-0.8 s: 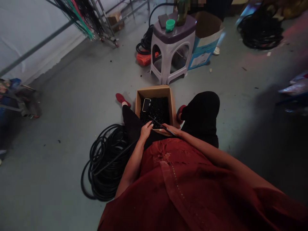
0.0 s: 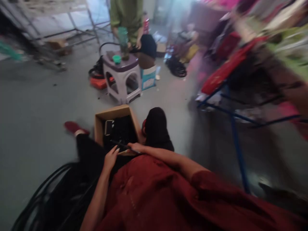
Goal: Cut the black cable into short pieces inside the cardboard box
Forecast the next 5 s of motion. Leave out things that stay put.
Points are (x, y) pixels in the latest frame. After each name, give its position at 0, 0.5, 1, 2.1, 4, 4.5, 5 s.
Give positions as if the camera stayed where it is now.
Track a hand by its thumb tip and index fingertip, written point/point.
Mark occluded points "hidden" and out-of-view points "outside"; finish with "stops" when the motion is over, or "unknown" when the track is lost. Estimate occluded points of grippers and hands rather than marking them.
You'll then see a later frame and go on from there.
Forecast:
black scissors: (124, 146) (129, 144) (131, 145) (129, 146) (132, 150) stops
long black cable: (116, 148) (118, 146) (123, 146) (116, 146) (120, 148) hidden hidden

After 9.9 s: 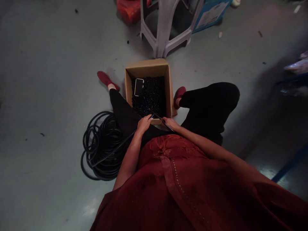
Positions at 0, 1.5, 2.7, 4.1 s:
black scissors: (162, 121) (161, 122) (161, 122) (169, 112)
long black cable: (151, 117) (150, 118) (150, 118) (158, 122)
left hand: (152, 118)/(152, 115) (152, 120)/(153, 116) (152, 120)/(153, 116) (160, 124)/(161, 121)
right hand: (162, 123)/(163, 122) (157, 126)/(158, 122) (160, 125)/(161, 123) (162, 117)/(165, 114)

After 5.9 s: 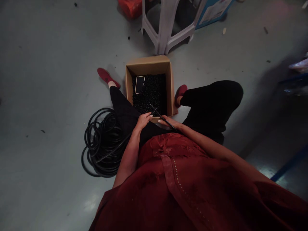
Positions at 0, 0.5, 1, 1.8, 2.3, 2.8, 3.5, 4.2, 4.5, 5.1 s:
black scissors: (161, 117) (162, 117) (163, 119) (163, 115) (161, 119) (161, 120) (161, 120) (165, 109) (163, 112) (166, 112)
long black cable: (150, 114) (150, 115) (151, 115) (147, 113) (149, 114) (150, 116) (151, 116) (158, 116) (158, 117) (158, 121)
left hand: (152, 116)/(153, 114) (153, 116)/(153, 114) (153, 117)/(154, 116) (149, 115)/(149, 112) (151, 114)/(150, 113) (152, 117)/(152, 114) (152, 117)/(152, 115) (159, 122)/(160, 113) (158, 123)/(160, 115) (157, 125)/(159, 123)
right hand: (158, 122)/(160, 119) (161, 122)/(162, 120) (162, 122)/(163, 120) (161, 119)/(163, 120) (158, 123)/(159, 121) (158, 123)/(159, 121) (162, 123)/(161, 122) (161, 119)/(162, 114) (161, 122)/(161, 116) (163, 118)/(163, 114)

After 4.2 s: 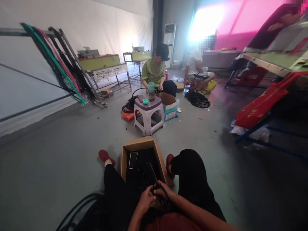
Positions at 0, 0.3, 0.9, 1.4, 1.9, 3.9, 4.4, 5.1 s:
black scissors: (157, 181) (155, 184) (158, 184) (155, 179) (152, 191) (158, 197) (153, 200) (154, 201)
long black cable: (152, 191) (152, 192) (152, 198) (152, 195) (149, 206) (137, 202) (138, 198) (142, 201)
left hand: (154, 199)/(154, 187) (153, 201)/(154, 190) (151, 203)/(155, 201) (153, 198)/(153, 196) (149, 210)/(151, 212) (139, 202)/(139, 199) (140, 203)/(139, 196) (144, 203)/(144, 196)
right hand: (155, 193)/(156, 188) (155, 198)/(154, 189) (156, 192)/(156, 186) (155, 188)/(153, 183) (153, 200)/(150, 195) (154, 205)/(156, 199) (153, 211)/(152, 201) (153, 213)/(151, 201)

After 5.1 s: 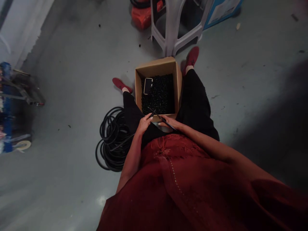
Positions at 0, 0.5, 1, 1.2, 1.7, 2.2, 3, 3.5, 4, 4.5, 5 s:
right hand: (159, 124)/(158, 117) (161, 122)/(161, 119) (163, 120)/(163, 118) (163, 119)/(163, 118) (159, 121)/(161, 118) unknown

